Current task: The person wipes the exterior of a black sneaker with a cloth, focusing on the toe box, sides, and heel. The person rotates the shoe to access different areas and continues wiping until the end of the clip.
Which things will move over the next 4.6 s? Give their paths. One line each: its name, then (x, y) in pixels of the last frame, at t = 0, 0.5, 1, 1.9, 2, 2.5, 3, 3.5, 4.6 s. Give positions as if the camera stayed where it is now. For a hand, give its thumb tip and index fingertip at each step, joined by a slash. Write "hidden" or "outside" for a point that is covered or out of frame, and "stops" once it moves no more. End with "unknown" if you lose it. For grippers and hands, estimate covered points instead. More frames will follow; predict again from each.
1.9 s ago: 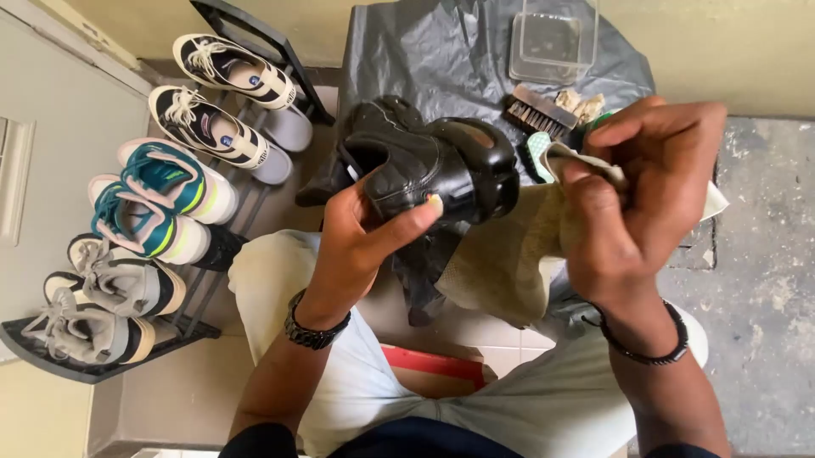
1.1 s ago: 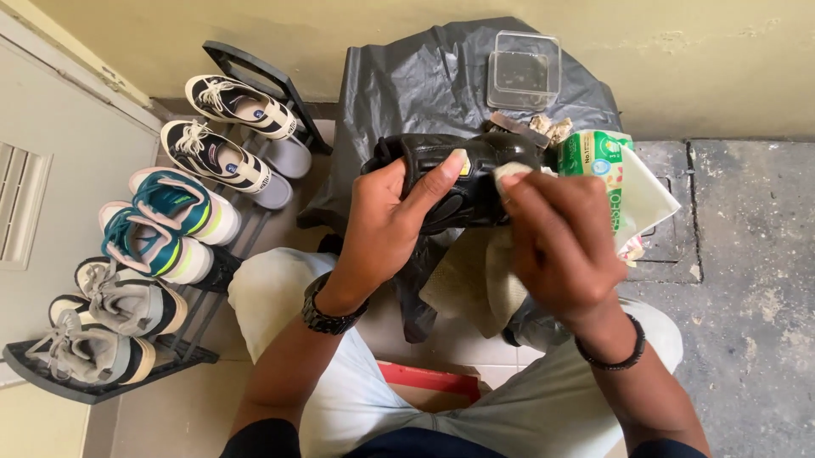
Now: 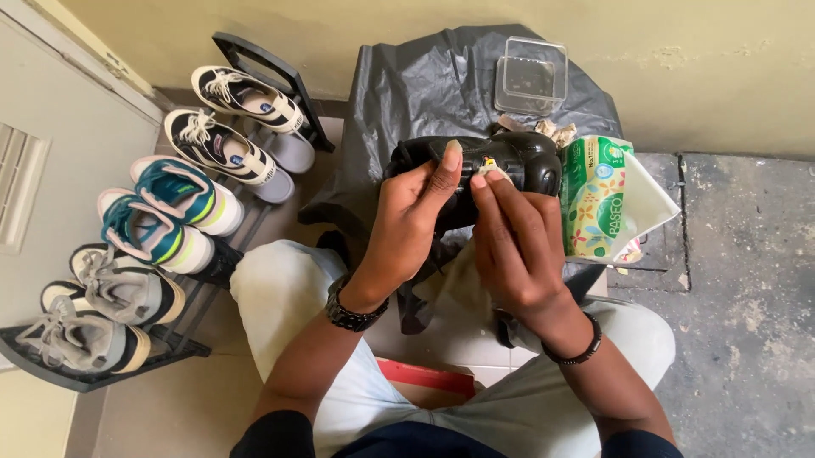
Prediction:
black sneaker: (471, 176) (463, 166) (447, 170) (430, 161) (431, 161) (408, 154) (427, 158) (429, 159) (415, 157)
beige cleaning cloth: (466, 282) (466, 280) (449, 285) (457, 278) (446, 280) (440, 275) (431, 267) (431, 266) (433, 273)
left hand: (456, 152)/(457, 210) (413, 141)/(451, 166) (429, 145)/(451, 141) (407, 148)/(418, 141) (406, 150)/(417, 143) (382, 129)/(396, 128) (413, 147)/(424, 139) (413, 149)/(424, 144) (393, 132)/(408, 135)
right hand: (492, 193)/(470, 177) (488, 213)/(471, 204) (483, 196)/(467, 188) (517, 191)/(505, 186) (496, 184)/(476, 185) (491, 198)/(474, 193) (478, 191)/(452, 183) (480, 189)/(456, 182) (470, 197)/(453, 197)

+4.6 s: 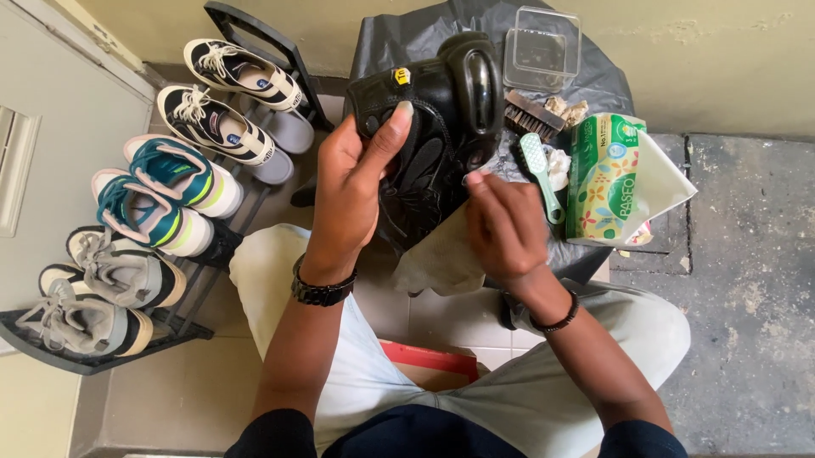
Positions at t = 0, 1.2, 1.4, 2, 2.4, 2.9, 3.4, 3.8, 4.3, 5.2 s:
black sneaker: (427, 134) (453, 138) (453, 138) (447, 136) (457, 141) (429, 129) (423, 124) (399, 119) (397, 120) (412, 98)
beige cleaning cloth: (443, 257) (433, 263) (424, 261) (425, 263) (430, 261) (435, 254) (426, 257) (464, 244) (543, 205) (466, 228)
left hand: (404, 106)/(419, 110) (426, 141)/(436, 130) (422, 135)/(434, 125) (423, 134)/(434, 128) (435, 136)/(445, 131) (402, 117)/(417, 106) (396, 101)/(412, 98) (368, 91)/(376, 119) (361, 81)/(355, 122) (386, 40)/(353, 87)
right hand: (483, 177)/(466, 177) (472, 190)/(465, 188) (452, 212)/(438, 212) (452, 208)/(438, 210) (472, 195)/(459, 192) (491, 185)/(474, 188) (456, 203)/(433, 196) (514, 160)/(507, 154) (698, 98)/(703, 91) (497, 199)/(471, 183)

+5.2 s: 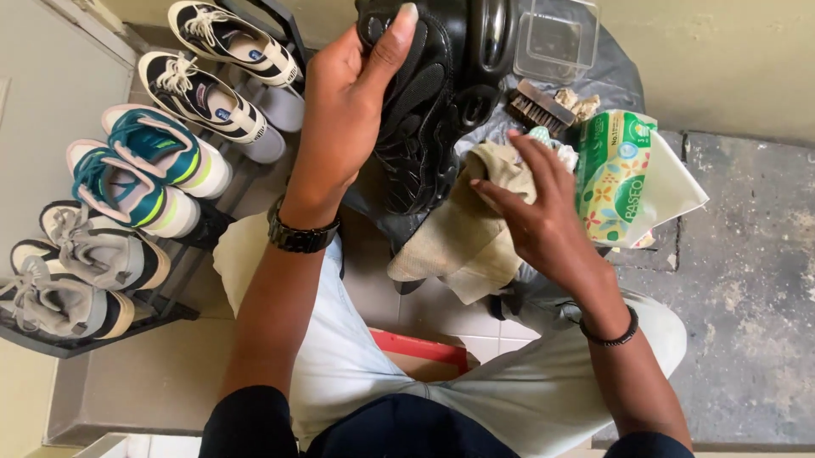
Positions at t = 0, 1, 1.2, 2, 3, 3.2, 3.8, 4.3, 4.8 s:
black sneaker: (430, 89) (443, 104) (439, 114) (454, 126) (467, 135) (464, 136) (457, 133) (458, 126) (456, 137)
beige cleaning cloth: (471, 226) (527, 205) (527, 210) (512, 199) (513, 184) (507, 173) (493, 174) (494, 177) (498, 145)
left hand: (406, 21)/(364, 72) (442, 68)/(450, 45) (436, 75)/(448, 53) (443, 75)/(451, 77) (457, 84)/(473, 75) (460, 86)/(476, 77) (448, 81)/(463, 75) (450, 89)/(451, 103) (453, 98)/(453, 107)
right hand: (505, 197)/(480, 180) (563, 196)/(568, 180) (587, 217)/(595, 161) (530, 202)/(531, 181) (511, 211)/(507, 194) (499, 204)/(487, 181) (500, 194)/(504, 176) (472, 220)/(458, 194) (521, 178)/(528, 143)

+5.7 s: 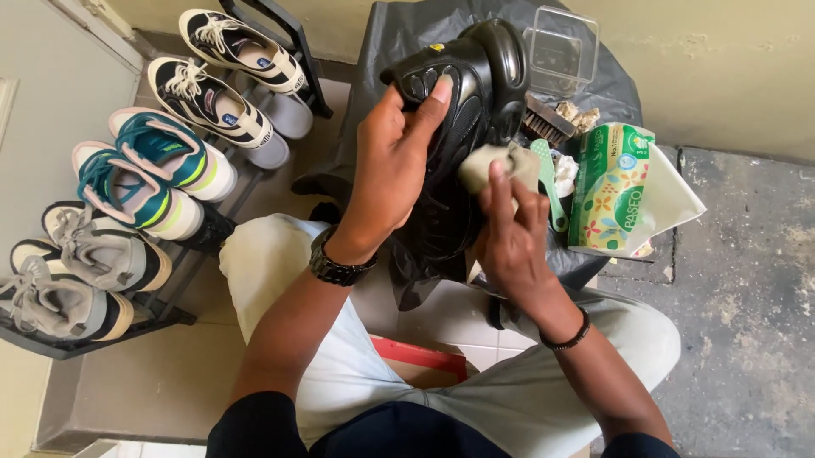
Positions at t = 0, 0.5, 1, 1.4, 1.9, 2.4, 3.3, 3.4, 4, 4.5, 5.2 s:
black sneaker: (458, 134) (452, 132) (427, 187) (449, 205) (439, 201) (459, 215) (455, 211) (454, 211) (455, 207) (462, 218) (459, 219)
beige cleaning cloth: (497, 172) (493, 186) (503, 198) (519, 179) (492, 179) (501, 168) (498, 172) (499, 176) (505, 183) (528, 196) (506, 193)
left hand: (444, 87)/(456, 80) (442, 86)/(452, 63) (433, 161)/(412, 175) (437, 162)/(423, 176) (443, 153)/(441, 177) (461, 171)/(452, 199) (465, 167)/(429, 204) (465, 166)/(430, 205) (460, 166)/(425, 204) (468, 193)/(424, 217) (473, 198)/(420, 214)
right hand: (491, 198)/(500, 172) (497, 219)/(470, 194) (506, 206)/(515, 184) (520, 207)/(523, 197) (467, 234)/(460, 222) (481, 206)/(475, 197) (487, 209)/(480, 201) (481, 219)/(476, 207) (500, 216)/(491, 214) (523, 221)/(521, 204) (497, 222)/(485, 212)

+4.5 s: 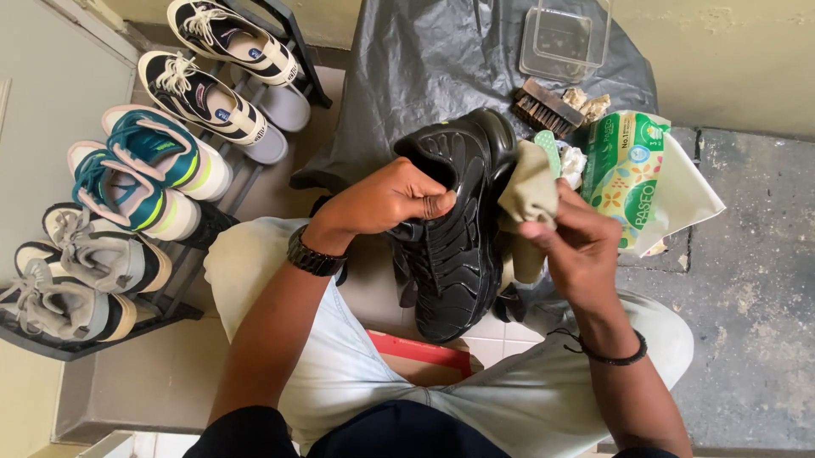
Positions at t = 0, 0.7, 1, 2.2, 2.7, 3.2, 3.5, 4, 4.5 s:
black sneaker: (456, 223) (452, 225) (452, 225) (463, 227) (464, 223) (454, 222) (450, 216) (440, 205) (426, 184)
beige cleaning cloth: (528, 197) (503, 196) (500, 197) (519, 194) (522, 201) (508, 197) (504, 190) (496, 203) (492, 197)
left hand: (462, 196)/(416, 222) (467, 202)/(411, 220) (466, 198)/(410, 216) (456, 218)/(457, 234) (460, 217)/(412, 235) (461, 199)/(402, 217) (455, 179)/(398, 207) (441, 162)/(394, 197) (414, 138)/(413, 175)
right hand: (522, 224)/(521, 205) (494, 227)/(480, 217) (488, 233)/(477, 217) (516, 213)/(504, 200) (515, 216)/(512, 204) (493, 221)/(487, 209) (488, 228)/(478, 214) (486, 245)/(473, 246) (482, 250)/(472, 243)

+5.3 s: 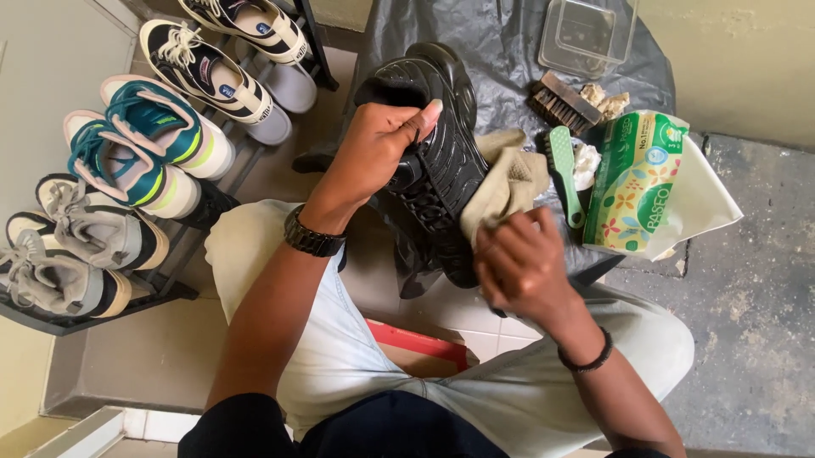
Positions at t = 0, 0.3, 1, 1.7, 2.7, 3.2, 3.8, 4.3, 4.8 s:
beige cleaning cloth: (504, 188) (512, 180) (506, 188) (510, 189) (506, 188) (510, 190) (509, 188) (509, 200) (495, 203)
left hand: (433, 106)/(428, 150) (423, 101)/(428, 138) (420, 101)/(425, 139) (422, 89)/(377, 128) (449, 150)/(426, 115) (435, 141)/(425, 137) (436, 141)/(419, 143) stops
right hand: (485, 252)/(482, 242) (513, 225)/(505, 211) (489, 222)/(479, 212) (492, 216)/(484, 211) (478, 233)/(473, 235) (492, 221)/(482, 218) (493, 223)/(481, 216) (510, 203)/(503, 190) (491, 211)/(488, 207)

